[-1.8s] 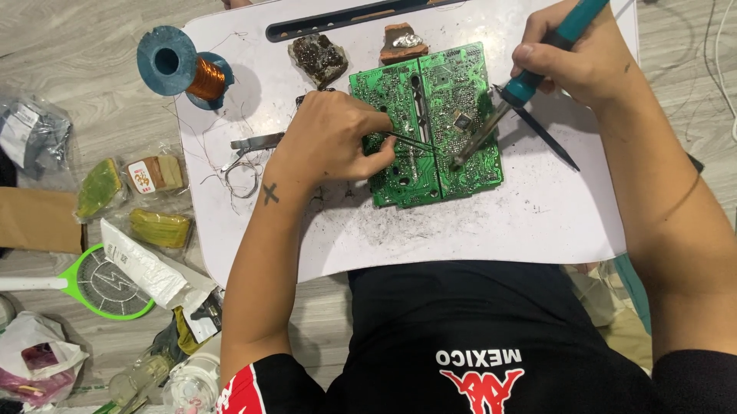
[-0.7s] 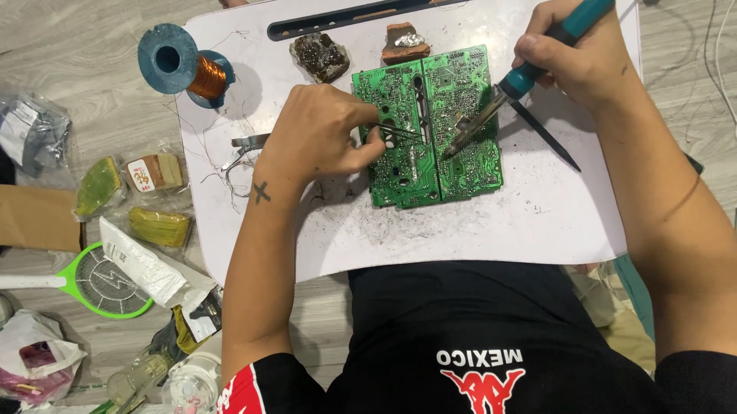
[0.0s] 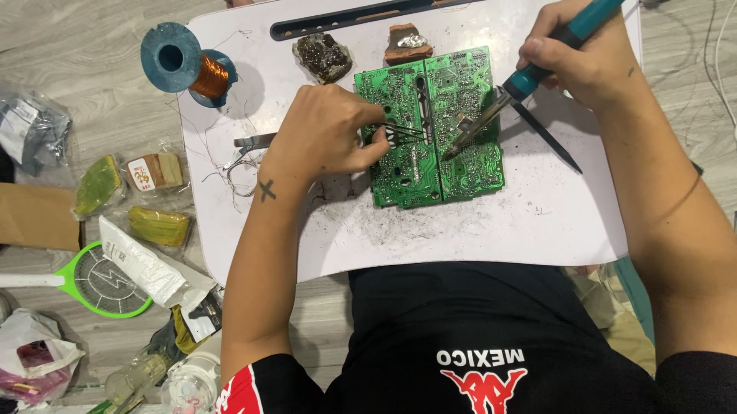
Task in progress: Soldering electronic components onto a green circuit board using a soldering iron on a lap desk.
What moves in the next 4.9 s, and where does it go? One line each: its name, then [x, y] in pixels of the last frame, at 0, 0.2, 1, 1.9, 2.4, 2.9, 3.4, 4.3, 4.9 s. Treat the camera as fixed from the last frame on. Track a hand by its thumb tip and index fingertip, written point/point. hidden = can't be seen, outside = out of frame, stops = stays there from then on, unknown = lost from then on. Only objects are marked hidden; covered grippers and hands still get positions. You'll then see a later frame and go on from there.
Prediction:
teal-handled soldering iron: [523, 83] [513, 82] [566, 51] [563, 44] [568, 42] [560, 39] [570, 36] [581, 20] [585, 9]
black tweezers: [400, 131] [400, 130] [399, 129] [397, 128] [397, 120] [425, 118] [423, 117] [422, 112] [421, 111]
left hand: [375, 129]/[366, 133] [375, 127]/[368, 131] [373, 128]/[365, 131] [374, 127]/[366, 128] [373, 122]/[374, 124] [395, 118]/[405, 114] [391, 116]/[398, 113] [389, 114]/[395, 110] [385, 113]/[392, 109]
right hand: [526, 49]/[529, 54] [520, 53]/[520, 56] [582, 0]/outside outside outside outside outside outside outside

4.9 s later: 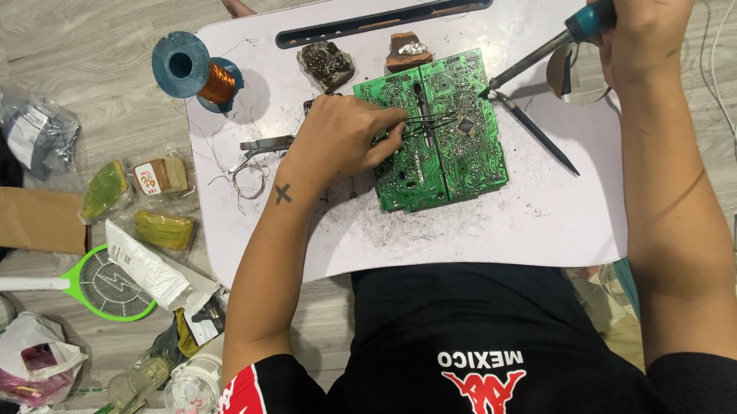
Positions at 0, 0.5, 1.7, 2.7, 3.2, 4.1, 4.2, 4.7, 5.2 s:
teal-handled soldering iron: [583, 25] [588, 27] [579, 34] [574, 39] [568, 50] [562, 48] [561, 48] [561, 47] [540, 60]
black tweezers: [425, 120] [426, 121] [427, 121] [428, 128] [400, 123] [408, 130] stops
left hand: [391, 121]/[397, 118] [394, 122]/[400, 117] [394, 124]/[401, 118] [399, 129]/[402, 123] [371, 127]/[378, 123] [387, 126]/[381, 135] [388, 126]/[383, 133] [396, 125]/[397, 120] [398, 125]/[398, 122]
right hand: outside outside outside outside outside [573, 9]/[578, 13] [578, 7]/[576, 13] [579, 6]/[581, 15] [551, 28]/[548, 31]

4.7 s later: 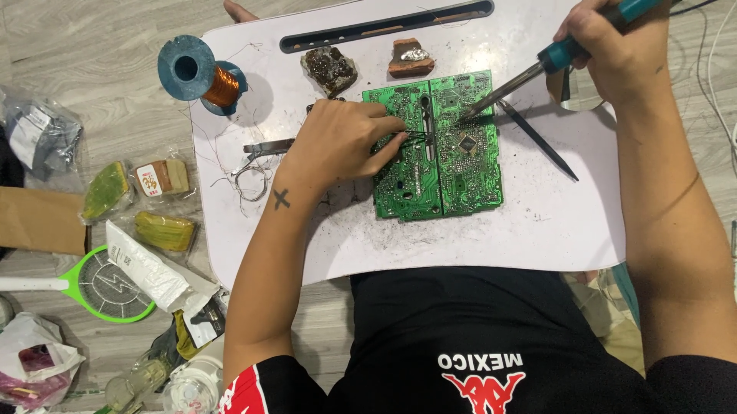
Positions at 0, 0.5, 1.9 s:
teal-handled soldering iron: [555, 56] [535, 68] [532, 65]
right hand: [572, 17]/[574, 26] [545, 38]/[543, 41] [544, 40]/[541, 44]

